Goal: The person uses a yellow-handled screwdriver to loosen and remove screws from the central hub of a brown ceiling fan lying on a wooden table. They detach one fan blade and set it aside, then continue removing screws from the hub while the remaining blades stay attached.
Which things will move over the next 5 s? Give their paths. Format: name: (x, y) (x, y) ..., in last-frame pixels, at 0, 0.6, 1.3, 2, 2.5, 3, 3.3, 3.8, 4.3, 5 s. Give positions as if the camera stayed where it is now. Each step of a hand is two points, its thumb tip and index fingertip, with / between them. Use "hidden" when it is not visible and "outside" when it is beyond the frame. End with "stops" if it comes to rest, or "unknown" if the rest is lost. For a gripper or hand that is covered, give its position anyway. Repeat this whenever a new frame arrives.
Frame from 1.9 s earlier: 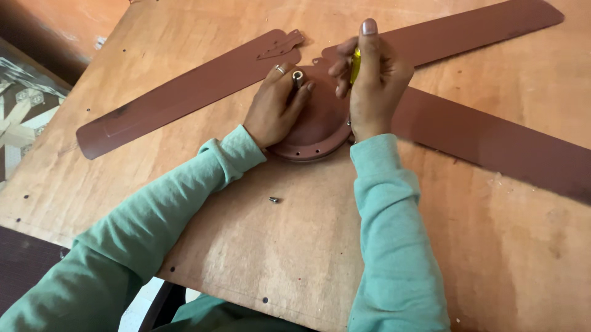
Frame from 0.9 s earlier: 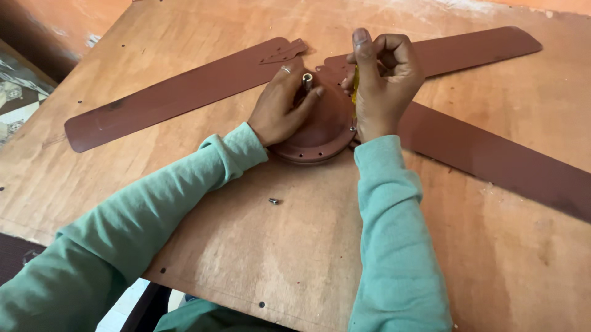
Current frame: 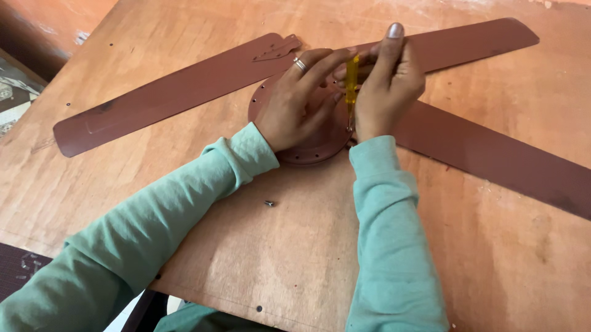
yellow-handled screwdriver: (351, 89) (349, 90) (343, 89) (342, 90) (341, 89) (340, 90) (347, 81) hidden hidden (351, 72)
left hand: (336, 95)/(345, 52) (339, 106)/(346, 57) (341, 100)/(338, 57) (341, 100)/(335, 59) (341, 97)/(330, 59) (340, 99)/(329, 60) (340, 101)/(344, 55) (340, 115)/(349, 65) (329, 96)/(351, 49) (334, 100)/(351, 51)
right hand: (396, 38)/(371, 61) (414, 40)/(386, 60) (396, 41)/(377, 62) (395, 40)/(389, 72) (399, 41)/(396, 73) (391, 43)/(389, 74) (371, 46)/(375, 75) (357, 38)/(355, 65) (371, 41)/(351, 62) (372, 52)/(347, 74)

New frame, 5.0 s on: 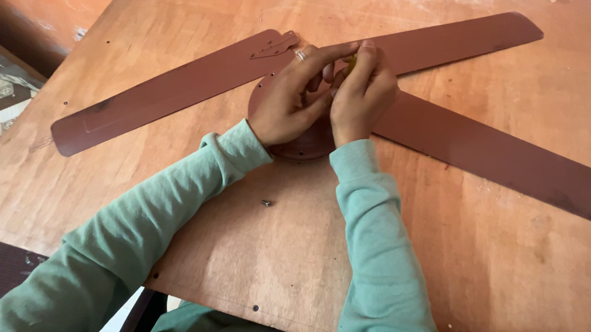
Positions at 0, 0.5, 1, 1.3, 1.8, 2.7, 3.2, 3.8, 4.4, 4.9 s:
yellow-handled screwdriver: (349, 66) (341, 70) (348, 68) (345, 78) (341, 74) (344, 88) (346, 93) stops
green-handled screwdriver: hidden hidden hidden hidden (349, 85) (355, 111) (357, 113) (360, 115) stops
left hand: (331, 95)/(349, 44) (332, 78)/(334, 56) (343, 75)/(338, 49) (341, 75)/(349, 52) (340, 72)/(343, 51) (343, 70)/(352, 55) (349, 77)/(358, 58) (351, 79)/(357, 65) (350, 82)/(354, 62) (353, 87)/(349, 65)
right hand: (370, 45)/(345, 69) (363, 66)/(342, 69) (370, 58)/(352, 76) (366, 60)/(361, 68) (364, 56)/(366, 72) (371, 58)/(377, 84) (377, 62)/(378, 85) (381, 58)/(384, 90) (379, 65)/(377, 90) (380, 64)/(381, 90)

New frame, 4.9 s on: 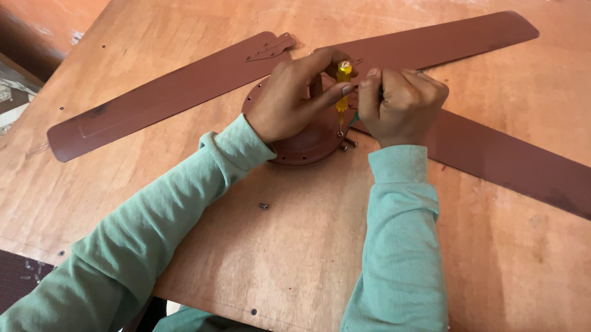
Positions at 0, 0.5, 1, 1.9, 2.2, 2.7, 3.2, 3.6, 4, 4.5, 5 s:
yellow-handled screwdriver: (343, 97) (344, 99) (344, 100) (347, 93) (352, 90) (350, 92) (354, 77) hidden hidden hidden hidden
green-handled screwdriver: (356, 118) (354, 119) (351, 121) (359, 105) (363, 99) (361, 100) hidden hidden hidden hidden hidden
left hand: (349, 88)/(346, 65) (349, 95)/(348, 75) (348, 100)/(346, 78) (347, 103)/(344, 85) (344, 105)/(343, 93) (350, 110)/(342, 98) (340, 107)/(334, 94) (340, 108)/(331, 100) (333, 108)/(337, 98) (317, 77)/(330, 82) (320, 76)/(328, 84)
right hand: (376, 65)/(378, 90) (372, 67)/(376, 96) (370, 62)/(368, 88) (362, 67)/(338, 62) (329, 95)/(350, 67) (315, 112)/(345, 64) (332, 41)/(340, 45) (347, 27)/(346, 76) (356, 42)/(346, 87) (353, 62)/(346, 99) (366, 59)/(352, 83)

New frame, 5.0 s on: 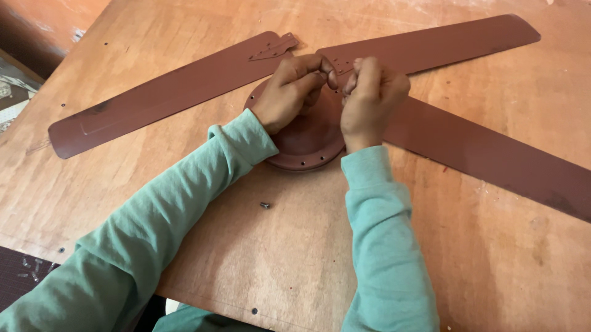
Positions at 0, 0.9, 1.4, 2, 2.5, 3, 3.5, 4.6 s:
yellow-handled screwdriver: hidden (362, 74) (359, 83) (358, 86) (357, 89) (362, 95) (367, 100) (379, 86)
right hand: (368, 60)/(355, 85) (375, 53)/(361, 79) (375, 51)/(357, 87) (366, 57)/(353, 88) (363, 66)/(352, 80) (368, 68)/(363, 93) (374, 74)/(368, 106) (394, 55)/(384, 83)

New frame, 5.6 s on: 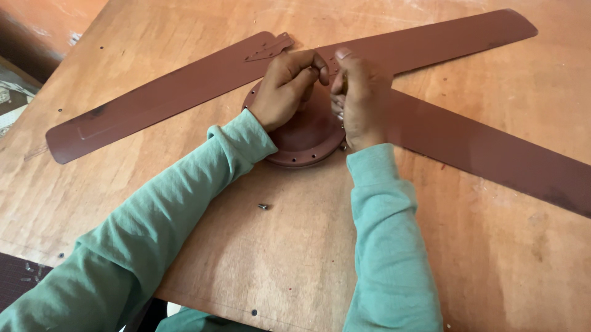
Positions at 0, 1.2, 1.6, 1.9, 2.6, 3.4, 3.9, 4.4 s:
yellow-handled screwdriver: hidden (359, 83) (369, 75) (367, 77) (369, 83) (361, 95) (394, 75) (385, 144)
left hand: (313, 72)/(322, 79) (316, 73)/(328, 77) (320, 68)/(331, 71) (320, 70)/(331, 72) (321, 73)/(332, 77) (322, 73)/(329, 83) (323, 65)/(336, 49) (263, 96)/(266, 61)
right hand: (343, 53)/(345, 87) (369, 45)/(357, 81) (390, 44)/(373, 72) (379, 55)/(369, 78) (381, 61)/(367, 84) (356, 75)/(359, 106) (394, 62)/(385, 81) (377, 144)/(381, 138)

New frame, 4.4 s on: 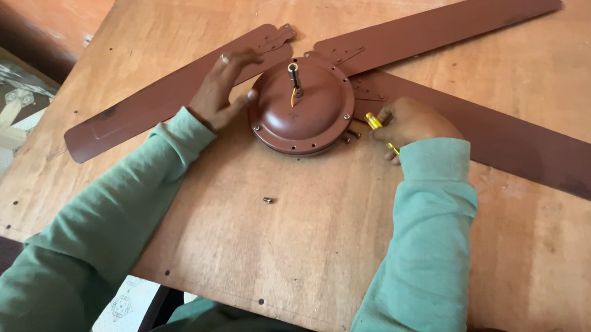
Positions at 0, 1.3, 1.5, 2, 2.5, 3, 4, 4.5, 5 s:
round brown fan motor hub: (301, 104) (301, 104) (301, 104) (293, 108) (288, 103) (281, 103) stops
small metal screw: (354, 134) (349, 138) (348, 139) (343, 93) (338, 100) (316, 108) (278, 138) (274, 137) (273, 140)
small metal screw: (345, 139) (345, 151) (345, 154) (322, 148) (322, 148) (322, 148) (322, 148) hidden hidden
left hand: (256, 94)/(257, 58) (248, 129)/(246, 124) (248, 129)/(245, 125) (252, 121)/(261, 78) (242, 120)/(247, 98) (227, 93)/(246, 76) (261, 147)/(263, 104) stops
right hand: (377, 137)/(381, 130) (351, 158)/(358, 139) (357, 147)/(356, 138) (349, 95)/(350, 85) (345, 95)/(351, 84) (326, 100)/(320, 89) (281, 131)/(281, 123) (268, 142)/(278, 130) (278, 140)/(275, 131)

